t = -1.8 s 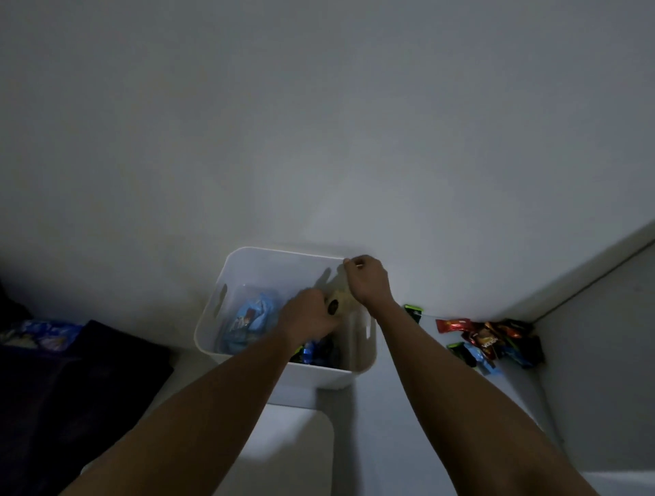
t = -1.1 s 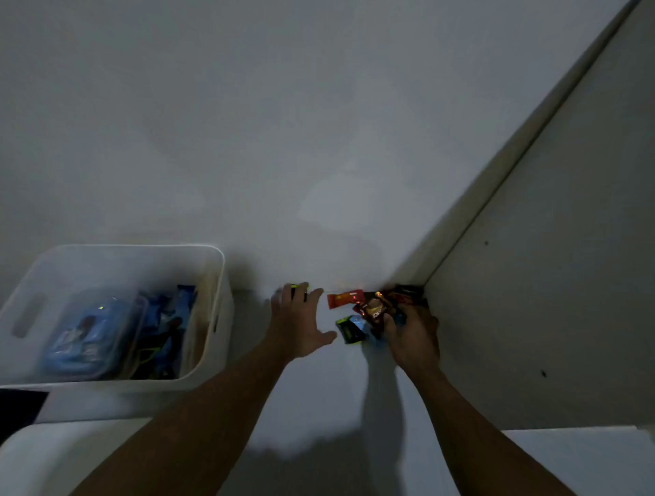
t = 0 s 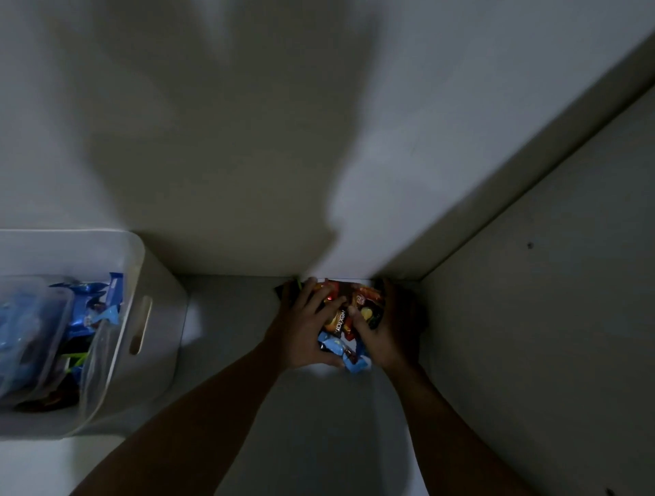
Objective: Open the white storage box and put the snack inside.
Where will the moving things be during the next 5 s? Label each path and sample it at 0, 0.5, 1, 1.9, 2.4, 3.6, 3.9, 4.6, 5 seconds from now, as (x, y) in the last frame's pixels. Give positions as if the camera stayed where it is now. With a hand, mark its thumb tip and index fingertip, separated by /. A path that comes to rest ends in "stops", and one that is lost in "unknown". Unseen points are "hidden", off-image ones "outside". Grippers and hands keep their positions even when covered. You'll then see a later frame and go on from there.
bunch of red, blue and green-black snack packets: (362, 317) (355, 318) (355, 321) (360, 318) (357, 324) (246, 193) (89, 226) (126, 255) (145, 271)
bunch of brown and orange snack packets: (330, 312) (320, 312) (317, 316) (310, 315) (320, 297) outside outside (62, 346) (5, 339)
left hand: (346, 363)/(340, 299) (325, 343)/(322, 303) (328, 337)/(321, 305) (303, 325)/(307, 310) (325, 318)/(324, 291) outside outside (55, 347)/(69, 335) (28, 349)/(27, 357)
right hand: (353, 306)/(384, 281) (328, 348)/(347, 301) (341, 338)/(348, 316) (344, 329)/(357, 308) (343, 335)/(348, 310) (153, 244)/(168, 201) outside (34, 277)/(44, 288) outside/(61, 243)

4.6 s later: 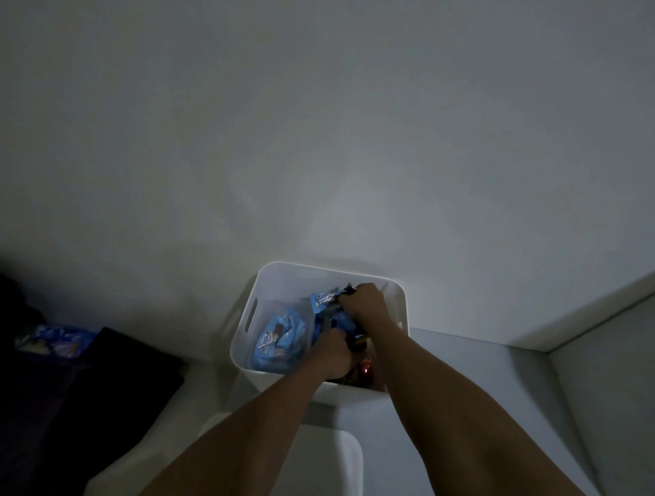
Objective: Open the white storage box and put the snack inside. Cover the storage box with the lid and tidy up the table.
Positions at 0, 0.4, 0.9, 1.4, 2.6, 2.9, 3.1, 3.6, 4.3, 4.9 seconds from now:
white box lid: (307, 465) (307, 465) (307, 465) outside (323, 397) (318, 338) (318, 324) (325, 316) (326, 320) (326, 326)
bunch of red, blue and green-black snack packets: (338, 299) (344, 313) (344, 313) (344, 313) hidden hidden hidden hidden hidden hidden
bunch of brown and orange snack packets: (353, 346) (351, 330) (334, 365) (334, 365) hidden hidden hidden hidden hidden hidden
left hand: (346, 346)/(343, 342) (354, 340)/(347, 346) (319, 363)/(313, 344) outside/(193, 493) outside/(214, 425) (272, 429)/(225, 349) (272, 397)/(236, 324) (282, 368)/(251, 311) (278, 349)/(253, 305) (266, 258)/(262, 271)
right hand: (343, 299)/(350, 306) (344, 275)/(357, 281) (366, 378)/(367, 369) outside outside/(420, 476) (373, 420)/(412, 388) (373, 388)/(403, 362) (388, 359)/(404, 345) (387, 353)/(405, 338) (406, 283)/(400, 295)

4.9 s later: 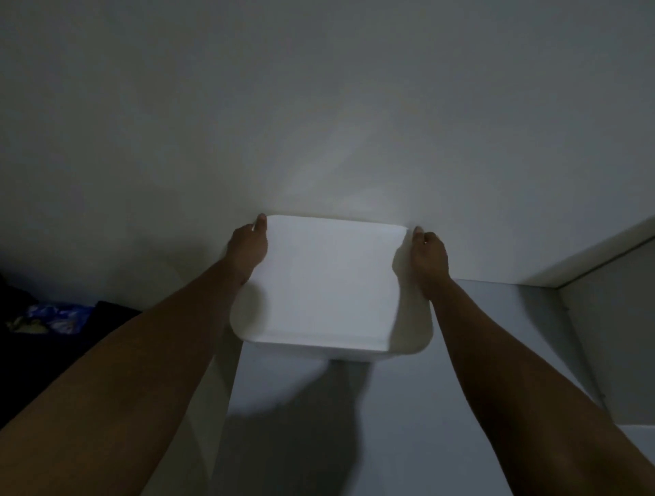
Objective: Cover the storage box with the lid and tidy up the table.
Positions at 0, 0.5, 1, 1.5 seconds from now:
left hand: (259, 216)/(256, 231) (261, 215)/(260, 238) (282, 242)/(256, 223) (300, 308)/(250, 266)
right hand: (419, 231)/(411, 244) (418, 233)/(406, 255) (402, 242)/(417, 240) (394, 296)/(429, 281)

